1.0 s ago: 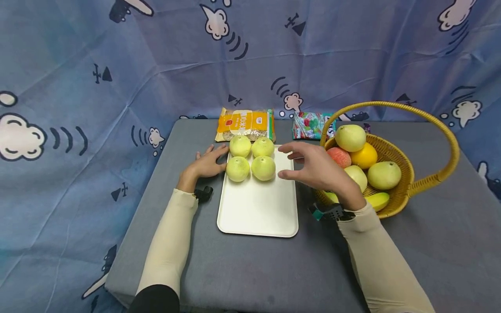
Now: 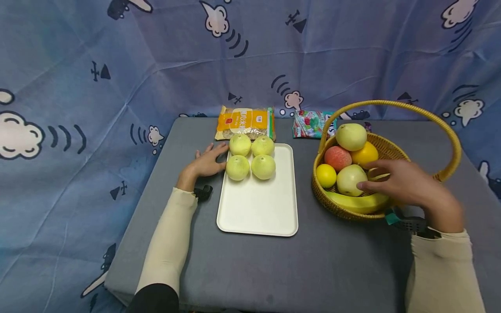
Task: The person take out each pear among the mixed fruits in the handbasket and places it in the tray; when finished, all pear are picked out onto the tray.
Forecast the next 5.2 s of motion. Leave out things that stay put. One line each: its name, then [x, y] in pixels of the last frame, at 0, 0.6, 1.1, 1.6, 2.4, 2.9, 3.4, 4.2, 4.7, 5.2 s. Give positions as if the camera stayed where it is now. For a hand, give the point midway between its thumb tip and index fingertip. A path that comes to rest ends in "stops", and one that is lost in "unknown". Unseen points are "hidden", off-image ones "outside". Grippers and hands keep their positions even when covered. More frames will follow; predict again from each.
pale green pear: [352, 180] [350, 182] [354, 179] [352, 180] [330, 174] [293, 181] [254, 190] [233, 193] [233, 186] [233, 187]
right hand: [368, 177] [358, 179] [360, 176] [359, 174] [337, 172] [300, 181] [261, 190] [240, 193] [243, 186] [268, 175]

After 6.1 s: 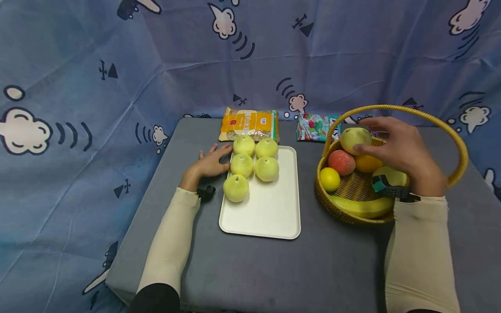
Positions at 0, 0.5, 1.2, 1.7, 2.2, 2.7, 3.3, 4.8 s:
pale green pear: [355, 141] [354, 141] [356, 142] [349, 155] [325, 173] [284, 189] [268, 196] [263, 191]
right hand: [363, 136] [359, 137] [361, 139] [356, 154] [333, 172] [291, 188] [275, 195] [288, 192]

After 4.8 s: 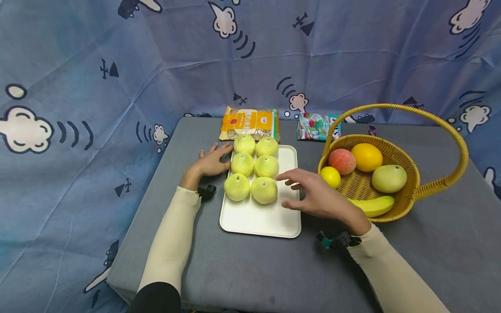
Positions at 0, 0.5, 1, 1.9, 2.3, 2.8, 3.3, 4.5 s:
pale green pear: [389, 178] [387, 179] [386, 179] [368, 184] [357, 186] [356, 186] [357, 186] [338, 187]
right hand: [288, 191] [351, 166] [381, 167] [372, 181] [364, 185] [360, 184] [360, 183] [345, 187]

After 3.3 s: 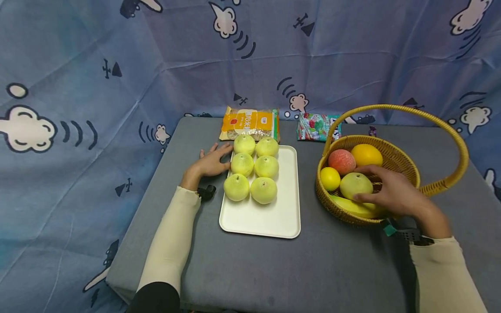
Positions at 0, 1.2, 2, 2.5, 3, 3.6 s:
pale green pear: [356, 187] [338, 188] [277, 210] [254, 218] [249, 218] [250, 210]
right hand: [360, 184] [345, 187] [284, 209] [262, 217] [255, 218] [259, 211]

